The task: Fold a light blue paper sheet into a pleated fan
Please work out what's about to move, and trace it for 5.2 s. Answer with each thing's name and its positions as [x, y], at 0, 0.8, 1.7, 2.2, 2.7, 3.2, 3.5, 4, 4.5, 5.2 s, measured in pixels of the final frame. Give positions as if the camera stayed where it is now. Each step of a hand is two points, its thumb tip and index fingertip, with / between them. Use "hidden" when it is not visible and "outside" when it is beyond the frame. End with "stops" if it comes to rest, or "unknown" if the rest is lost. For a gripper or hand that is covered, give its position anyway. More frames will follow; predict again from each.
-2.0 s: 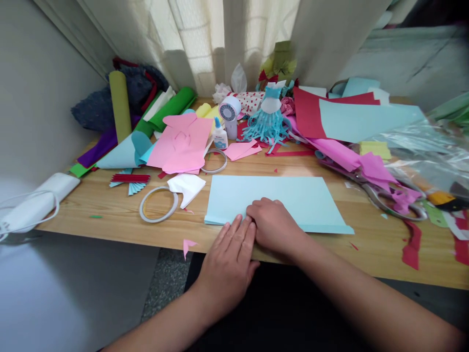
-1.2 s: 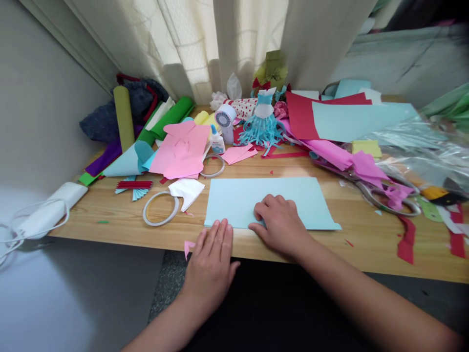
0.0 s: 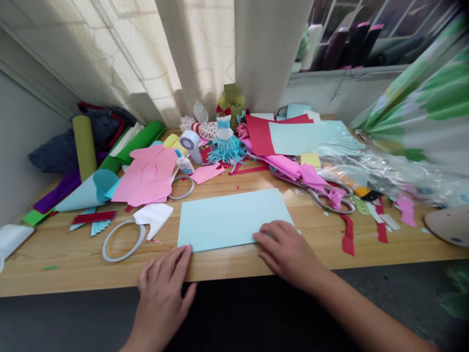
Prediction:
light blue pleated paper sheet: [234, 219] [257, 175] [237, 215] [236, 213] stops
left hand: [185, 275]/[191, 248] [215, 200]/[220, 194] [231, 238]/[234, 240] [216, 238]/[231, 235] [216, 234]/[239, 233] [224, 229]/[234, 233] [227, 231]/[227, 238] [235, 232]/[221, 241] [229, 235]/[230, 240] [218, 238]/[235, 236]
right hand: [264, 249]/[257, 239] [267, 239]/[259, 230] [262, 232]/[262, 239] [275, 230]/[263, 229] [270, 228]/[266, 231] [270, 228]/[264, 231] [266, 230]/[278, 233] [265, 237]/[252, 228] [251, 247]/[242, 229] [255, 247]/[247, 231]

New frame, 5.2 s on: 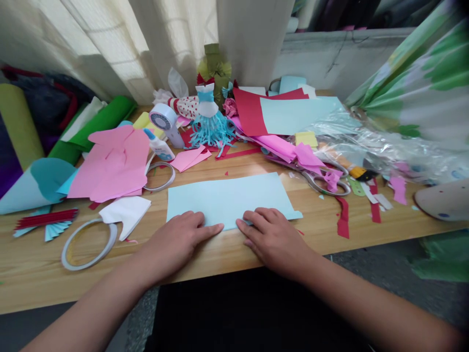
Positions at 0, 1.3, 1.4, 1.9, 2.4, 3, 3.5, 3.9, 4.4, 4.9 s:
light blue pleated paper sheet: [229, 201] [228, 205] [228, 207] [201, 189] [218, 193] [221, 212] [220, 208] stops
left hand: [205, 233]/[224, 228] [142, 253]/[172, 240] [149, 249]/[170, 239] [220, 226]/[219, 223] [197, 215]/[203, 211] [209, 239]/[216, 238] [199, 232]/[213, 226] [198, 233]/[226, 229] [201, 233]/[225, 227] [204, 235]/[224, 232]
right hand: [247, 239]/[237, 222] [278, 227]/[274, 217] [263, 229]/[254, 221] [236, 247]/[223, 234] [239, 235]/[225, 228] [253, 227]/[246, 231] [255, 220]/[232, 225] [253, 219]/[231, 224] [253, 220]/[232, 227] [245, 230]/[238, 228]

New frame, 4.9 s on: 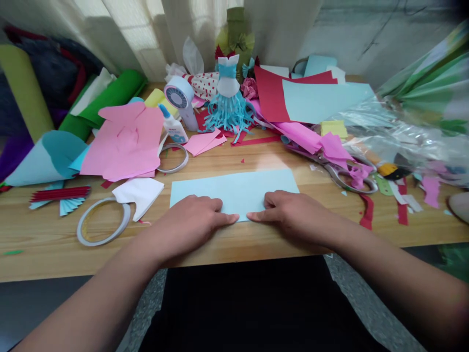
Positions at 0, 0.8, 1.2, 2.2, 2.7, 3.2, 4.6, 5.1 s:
light blue pleated paper sheet: [234, 195] [237, 196] [236, 199] [233, 196] [242, 185] [222, 133] [251, 169] [236, 172]
clear plastic bag: [403, 139] [403, 139] [403, 139] [403, 139] [403, 139] [403, 139] [373, 132] [377, 122]
left hand: [219, 222]/[239, 220] [228, 241]/[237, 221] [196, 252]/[214, 227] [172, 258]/[189, 230] unknown
right hand: [261, 220]/[253, 217] [248, 240]/[244, 216] [272, 238]/[271, 213] [268, 229]/[257, 218] [274, 207]/[260, 196] [348, 163]/[338, 144] [388, 151]/[389, 146] [392, 150]/[401, 135]

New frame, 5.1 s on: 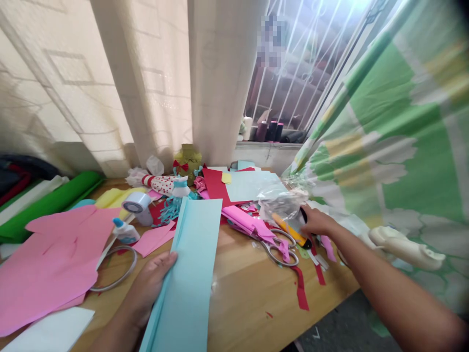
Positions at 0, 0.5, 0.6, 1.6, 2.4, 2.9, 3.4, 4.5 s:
light blue pleated paper sheet: [187, 279] [152, 272] [140, 270] [152, 282] [150, 282] [126, 315] [161, 270] [181, 341]
black smartphone: [305, 219] [297, 253] [240, 256] [220, 234] [218, 234] [220, 232] [228, 229] [228, 229]
right hand: [300, 222]/[301, 210] [298, 276]/[297, 235] [247, 280]/[249, 234] [229, 241]/[227, 223] [231, 258]/[226, 218] [223, 254]/[232, 223] [264, 271]/[276, 249] outside

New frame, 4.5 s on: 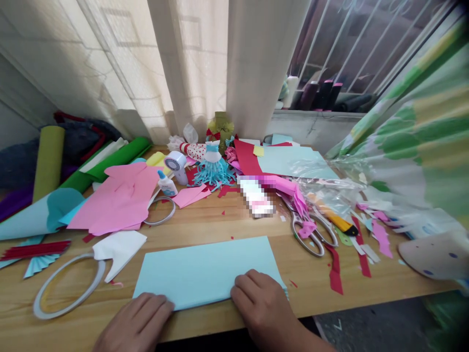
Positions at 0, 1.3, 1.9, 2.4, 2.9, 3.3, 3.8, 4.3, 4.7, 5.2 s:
left hand: [159, 319]/[176, 306] [196, 302]/[202, 310] [199, 295]/[201, 305] [197, 298]/[210, 297] [194, 295]/[209, 289] [193, 303]/[212, 302] [196, 302]/[214, 301] [201, 308]/[213, 302] [201, 313]/[213, 301] [199, 313]/[210, 299]
right hand: [238, 293]/[240, 304] [266, 292]/[254, 284] [244, 294]/[235, 278] [234, 299]/[215, 289] [236, 297]/[222, 286] [238, 296]/[226, 283] [234, 298]/[226, 294] [234, 307]/[217, 299] [233, 313]/[215, 302] [229, 321]/[213, 303]

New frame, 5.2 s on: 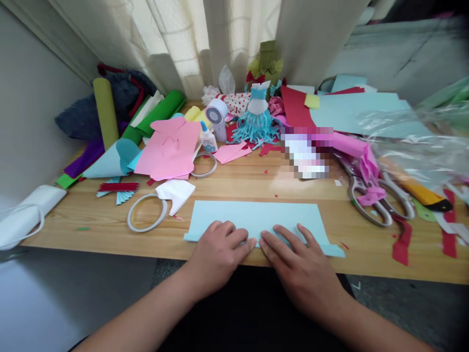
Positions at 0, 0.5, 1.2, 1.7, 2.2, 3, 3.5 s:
light blue pleated paper sheet: [259, 223] [255, 223] [250, 230] [256, 226] [275, 218] stops
left hand: [247, 249]/[255, 241] [228, 246]/[242, 241] [183, 263]/[199, 257] [197, 253]/[208, 247] [221, 238]/[236, 229] [233, 256]/[247, 239] [234, 258]/[246, 237]
right hand: [274, 259]/[258, 244] [295, 266]/[279, 246] [317, 266]/[306, 247] [296, 251]/[281, 238] [265, 244]/[253, 232] [261, 249]/[248, 233] [263, 253]/[250, 233]

